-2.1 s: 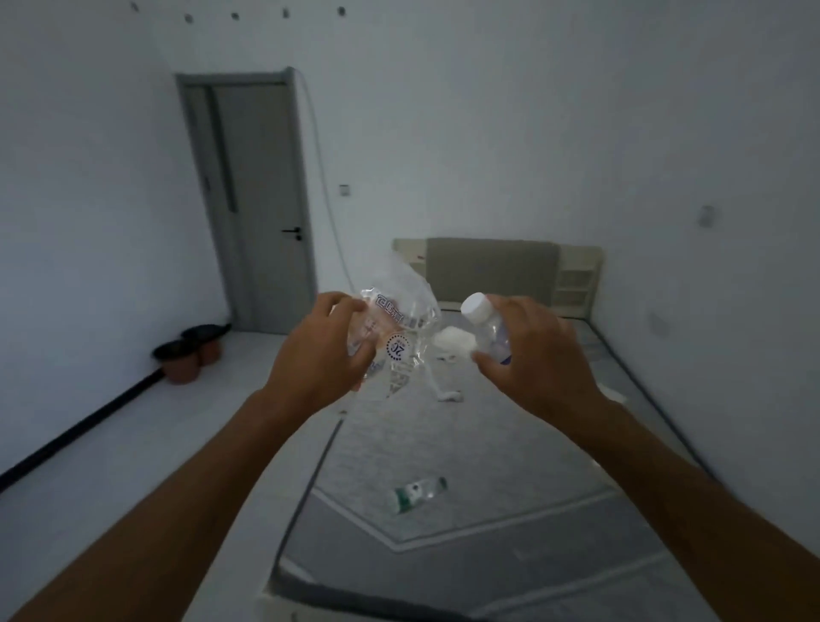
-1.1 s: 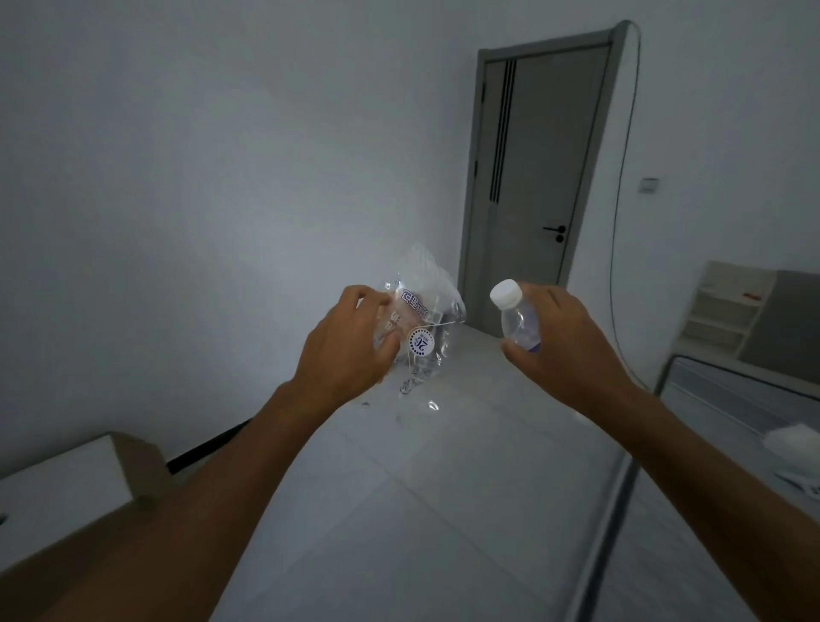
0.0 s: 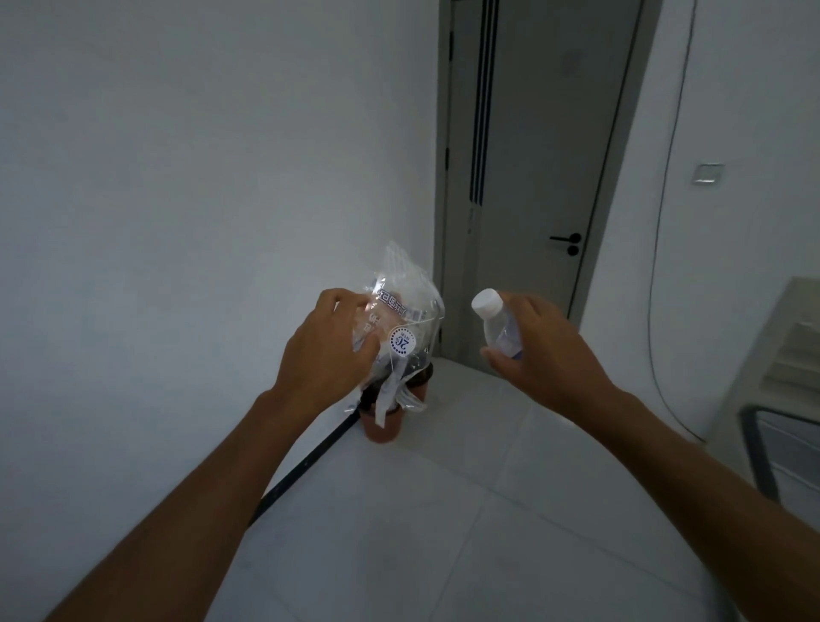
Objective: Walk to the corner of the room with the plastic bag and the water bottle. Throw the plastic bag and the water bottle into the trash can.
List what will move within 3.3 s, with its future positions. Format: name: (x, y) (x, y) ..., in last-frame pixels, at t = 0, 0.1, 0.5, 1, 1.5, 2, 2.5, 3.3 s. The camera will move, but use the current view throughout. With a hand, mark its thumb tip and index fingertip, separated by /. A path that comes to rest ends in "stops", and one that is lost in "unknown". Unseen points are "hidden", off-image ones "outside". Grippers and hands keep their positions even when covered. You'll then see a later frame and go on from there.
clear printed plastic bag: (397, 327) (411, 304) (447, 232) (433, 206) (404, 194) (391, 199) (381, 237) (382, 330)
water bottle with white cap and blue label: (509, 344) (503, 314) (502, 238) (472, 210) (436, 193) (416, 192) (404, 224) (405, 306)
left hand: (374, 333)/(365, 302) (392, 309)/(385, 283) (436, 234)/(431, 219) (426, 209)/(421, 199) (400, 195)/(393, 188) (391, 199)/(381, 195) (382, 238)/(371, 235) (383, 332)/(373, 330)
right hand: (482, 353)/(497, 304) (481, 323)/(492, 283) (490, 243)/(495, 218) (464, 213)/(467, 197) (428, 197)/(428, 181) (412, 196)/(407, 184) (400, 228)/(394, 216) (402, 310)/(396, 301)

